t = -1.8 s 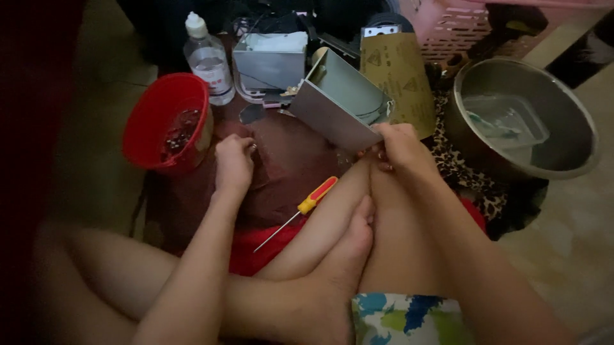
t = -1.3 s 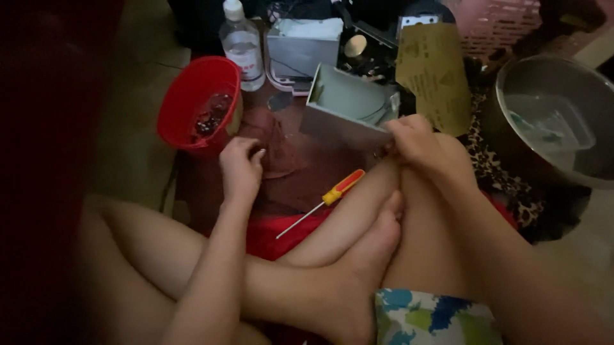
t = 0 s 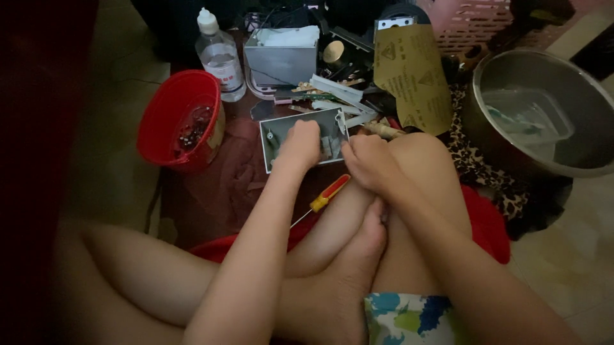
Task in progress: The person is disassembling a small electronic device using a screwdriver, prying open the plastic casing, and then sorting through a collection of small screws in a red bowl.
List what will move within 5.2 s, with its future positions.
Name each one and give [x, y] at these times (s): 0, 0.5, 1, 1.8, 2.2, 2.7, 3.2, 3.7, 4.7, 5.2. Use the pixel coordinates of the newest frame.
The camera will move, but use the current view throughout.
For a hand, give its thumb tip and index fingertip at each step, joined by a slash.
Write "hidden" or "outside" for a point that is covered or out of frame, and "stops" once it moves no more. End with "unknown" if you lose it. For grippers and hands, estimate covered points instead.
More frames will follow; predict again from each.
grey plastic speaker casing with wire terminals: [305, 140] [314, 130] [313, 129] [309, 136] [315, 121] [336, 121] [329, 132] [302, 144] [324, 119] [338, 118]
left hand: [312, 145]/[313, 146] [326, 125]/[321, 136] [325, 143]/[318, 144] [313, 112]/[312, 135] [321, 94]/[323, 122] [316, 119]/[270, 77] [346, 172]/[322, 131] [317, 170]/[286, 146] [332, 160]/[285, 134] [341, 154]/[294, 126]
right hand: [343, 143]/[353, 161] [350, 146]/[362, 157] [353, 138]/[358, 155] [334, 136]/[346, 123] [324, 133]/[321, 129] [336, 123]/[337, 135] [335, 107]/[344, 112] [339, 125]/[339, 135] [340, 129]/[338, 130] [330, 153]/[336, 152]

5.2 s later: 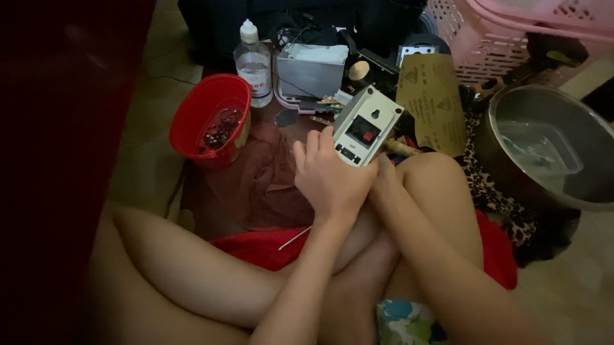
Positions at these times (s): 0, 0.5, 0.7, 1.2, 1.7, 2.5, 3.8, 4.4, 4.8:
grey plastic speaker casing with wire terminals: [366, 128] [370, 125] [369, 126] [369, 127] [366, 128] [341, 137] [321, 165] [328, 168] [334, 161]
left hand: [374, 159]/[333, 130] [378, 154]/[350, 112] [378, 154]/[364, 118] [376, 152]/[358, 121] [376, 151]/[354, 126] [331, 151]/[283, 135] [330, 185]/[291, 137] [338, 190]/[294, 146] [340, 186]/[287, 134]
right hand: [351, 161]/[356, 161] [368, 168]/[371, 170] [381, 179]/[382, 182] [390, 182]/[390, 185] [383, 157]/[382, 161] [375, 135]/[378, 145] [334, 148]/[348, 165] [350, 150]/[353, 169] [357, 136]/[359, 157]

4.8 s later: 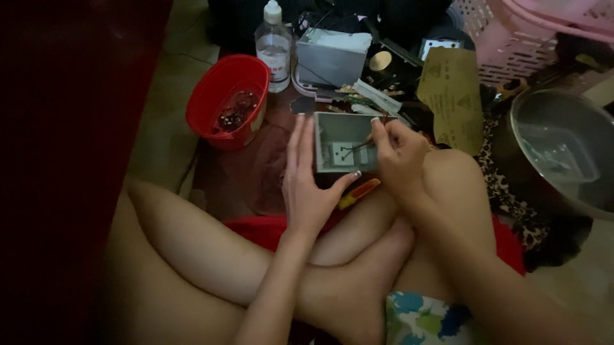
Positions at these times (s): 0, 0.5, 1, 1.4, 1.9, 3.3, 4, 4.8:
grey plastic speaker casing with wire terminals: [351, 146] [378, 119] [435, 122] [410, 120] [346, 124] [342, 144] [362, 150] [361, 129]
left hand: [356, 170]/[308, 116] [391, 166]/[354, 122] [439, 176]/[392, 112] [416, 166]/[374, 120] [361, 151]/[303, 88] [348, 151]/[349, 141] [357, 150]/[352, 142] [337, 114]/[328, 119]
right hand: [376, 123]/[376, 144] [425, 74]/[415, 108] [482, 85]/[467, 99] [452, 90]/[436, 96] [356, 96]/[366, 118] [349, 127]/[349, 133] [360, 119]/[360, 118] [363, 134]/[360, 165]

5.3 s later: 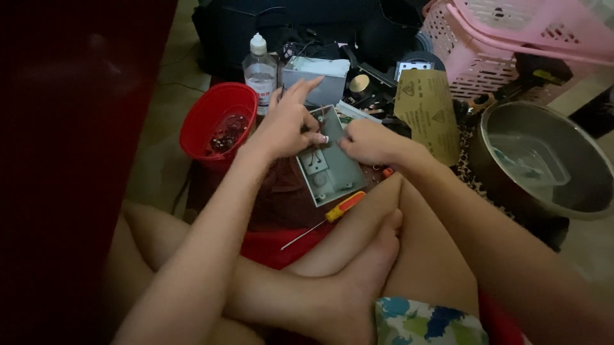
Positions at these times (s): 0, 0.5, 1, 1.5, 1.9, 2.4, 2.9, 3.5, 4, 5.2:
grey plastic speaker casing with wire terminals: [328, 158] [318, 155] [321, 148] [323, 150] [322, 145] [325, 142] [329, 142] [330, 140] [331, 142] [301, 144]
left hand: [323, 140]/[318, 139] [308, 139]/[296, 144] [304, 136]/[297, 138] [304, 137]/[295, 139] [304, 134]/[296, 139] [307, 129]/[295, 129] [312, 126]/[299, 128] [314, 124]/[300, 125] [316, 126]/[301, 124] [281, 134]/[271, 139]
right hand: [341, 137]/[362, 152] [341, 129]/[356, 137] [339, 139]/[332, 136] [332, 142]/[332, 137] [329, 144]/[328, 136] [332, 154]/[331, 150] [323, 159]/[325, 154] [324, 159]/[325, 155] [324, 158]/[328, 154] [359, 188]/[355, 202]

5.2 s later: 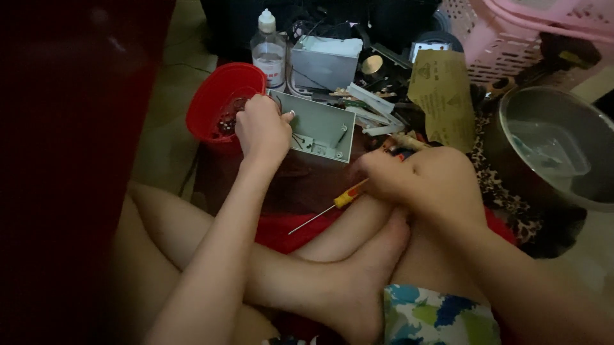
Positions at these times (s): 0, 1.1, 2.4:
grey plastic speaker casing with wire terminals: [309, 127] [304, 125] [315, 140]
yellow and red screwdriver: [342, 199] [337, 200] [387, 132]
left hand: [288, 116]/[278, 122] [280, 115]/[272, 115] [293, 130]/[284, 131]
right hand: [370, 172]/[365, 187] [348, 207]/[348, 183] [411, 106]/[417, 133]

